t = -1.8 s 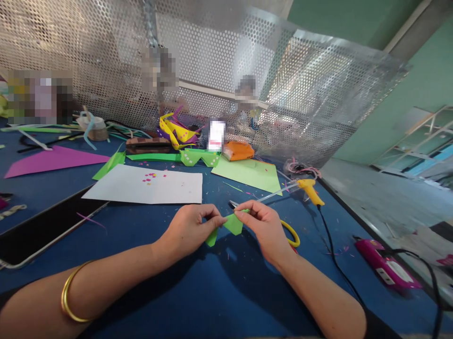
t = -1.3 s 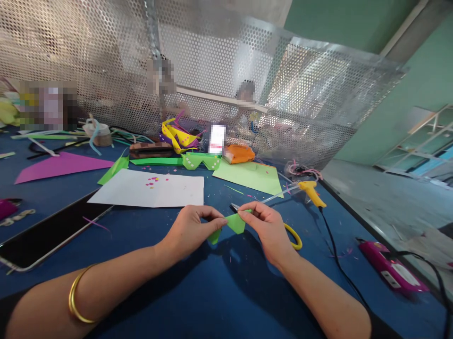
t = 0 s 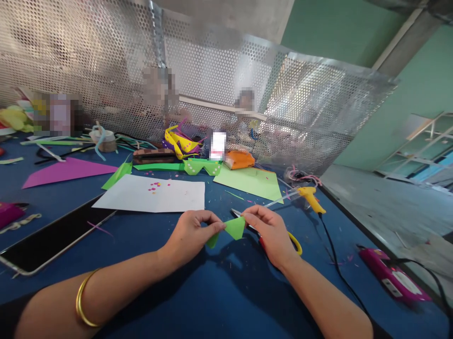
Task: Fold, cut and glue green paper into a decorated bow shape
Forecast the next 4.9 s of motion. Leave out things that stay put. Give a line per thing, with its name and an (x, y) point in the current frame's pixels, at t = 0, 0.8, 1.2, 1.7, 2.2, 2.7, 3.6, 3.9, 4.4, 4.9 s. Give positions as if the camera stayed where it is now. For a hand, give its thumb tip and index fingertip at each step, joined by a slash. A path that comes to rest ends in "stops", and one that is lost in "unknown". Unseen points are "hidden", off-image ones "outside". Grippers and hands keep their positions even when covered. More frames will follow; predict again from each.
folded green paper bow: (228, 227) (229, 227) (235, 212) (236, 211) (225, 223) (224, 226) (228, 247) (228, 247) (229, 243) (228, 242)
left hand: (226, 223)/(223, 233) (231, 217)/(225, 233) (222, 206)/(216, 220) (219, 202)/(218, 215) (230, 217)/(222, 228) (230, 221)/(221, 228) (219, 262)/(225, 265) (226, 270)/(225, 275) (227, 262)/(228, 269) (228, 262)/(227, 267)
right hand: (244, 212)/(244, 217) (243, 212)/(244, 221) (255, 203)/(256, 214) (251, 208)/(253, 210) (237, 236)/(228, 234) (251, 236)/(259, 247) (235, 263)/(237, 272) (235, 263)/(236, 273) (234, 260)/(234, 267) (235, 257)/(234, 266)

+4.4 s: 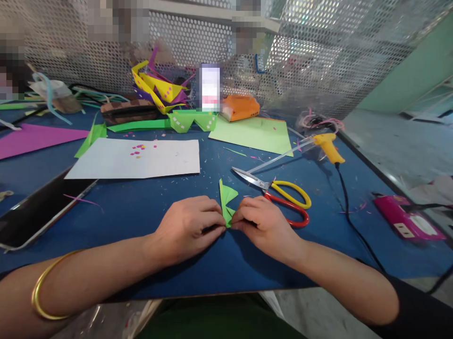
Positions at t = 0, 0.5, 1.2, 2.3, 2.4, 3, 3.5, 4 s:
left hand: (225, 224)/(226, 229) (225, 223)/(225, 227) (224, 217)/(224, 227) (223, 216)/(220, 224) (224, 215)/(220, 222) (222, 215)/(220, 216) (225, 243)/(228, 242) (222, 249)/(228, 240)
right hand: (233, 220)/(233, 227) (234, 218)/(233, 225) (233, 222)/(238, 223) (233, 220)/(237, 225) (234, 220)/(237, 226) (233, 221)/(238, 225) (235, 221)/(239, 226) (244, 249)/(228, 226)

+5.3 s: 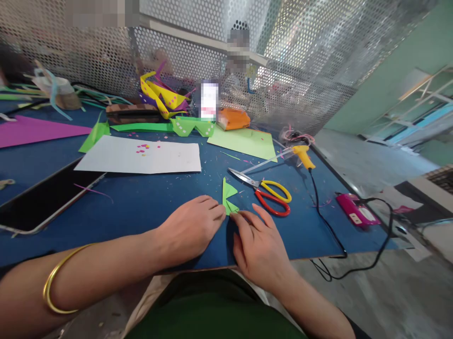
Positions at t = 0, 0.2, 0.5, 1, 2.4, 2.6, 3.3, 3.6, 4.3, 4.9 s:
folded green paper bow: (227, 197) (227, 197) (227, 198) (228, 200) (219, 182) (216, 180) (218, 192) (218, 196) stops
left hand: (219, 225)/(222, 222) (218, 227)/(221, 225) (217, 224)/(221, 226) (219, 213)/(222, 208) (211, 175)/(203, 181) (207, 170)/(201, 178) (215, 203)/(218, 206) (215, 211)/(217, 213) (217, 210)/(215, 215) (214, 210)/(215, 217)
right hand: (235, 237)/(230, 216) (232, 238)/(229, 216) (232, 239)/(227, 218) (234, 238)/(228, 217) (231, 184)/(231, 186) (249, 172)/(239, 168) (224, 214)/(223, 216) (225, 214)/(219, 216) (226, 215)/(224, 217) (224, 211)/(226, 216)

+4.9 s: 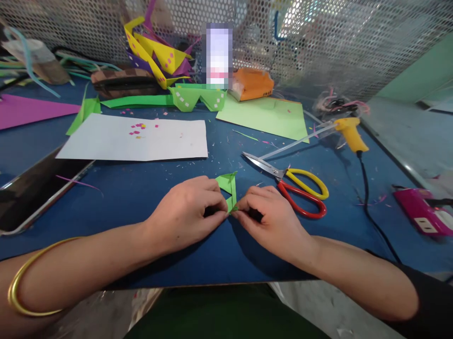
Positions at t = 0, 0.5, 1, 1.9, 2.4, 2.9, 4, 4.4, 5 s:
folded green paper bow: (229, 191) (230, 192) (230, 191) (229, 191) (228, 192) (227, 196) (226, 182) (237, 208) (236, 210)
left hand: (222, 209)/(223, 218) (223, 208)/(223, 217) (222, 209)/(222, 210) (225, 209)/(220, 210) (222, 209)/(218, 208) (223, 187)/(213, 198) (228, 192)/(227, 195) (228, 174)/(220, 192) (218, 166)/(205, 186)
right hand: (236, 211)/(238, 216) (238, 211)/(244, 217) (235, 208)/(238, 196) (237, 206)/(239, 196) (235, 207)/(240, 198) (233, 212)/(240, 209) (237, 194)/(241, 205) (270, 186)/(262, 182) (269, 186)/(258, 183)

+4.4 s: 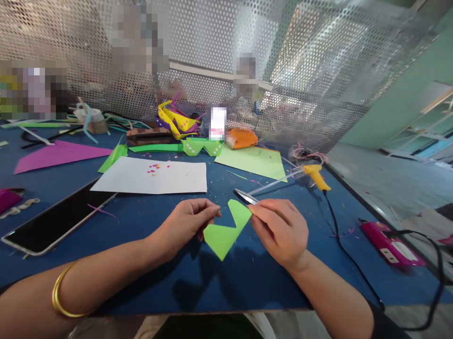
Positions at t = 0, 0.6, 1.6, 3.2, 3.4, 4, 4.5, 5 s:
folded green paper bow: (231, 232) (230, 233) (233, 204) (216, 211) (211, 207) (208, 207) (204, 205) (202, 200)
yellow hot glue gun: (314, 173) (314, 173) (314, 173) (314, 173) (314, 173) (312, 170) (294, 178) (253, 196)
left hand: (225, 205)/(218, 220) (218, 199)/(208, 214) (217, 200)/(219, 209) (222, 209)/(220, 214) (220, 202)/(217, 206) (217, 198)/(214, 204) (215, 199)/(212, 203) (208, 195)/(211, 198)
right hand: (253, 214)/(247, 211) (253, 215)/(245, 211) (248, 208)/(245, 200) (254, 202)/(253, 211) (273, 186)/(274, 191) (312, 183)/(317, 177) unknown

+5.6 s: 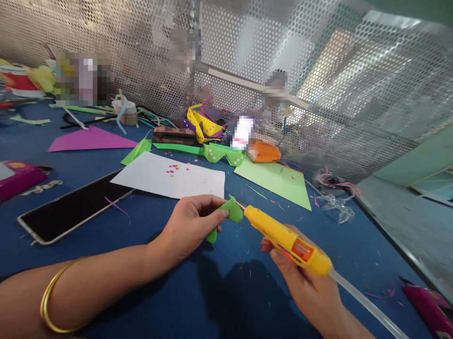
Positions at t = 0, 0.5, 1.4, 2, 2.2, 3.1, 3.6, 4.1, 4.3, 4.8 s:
right hand: (271, 250)/(266, 238) (269, 249)/(265, 241) (267, 246)/(266, 243) (267, 247)/(266, 243) (266, 246)/(266, 244) (267, 246)/(267, 244) (266, 246)/(269, 248) stops

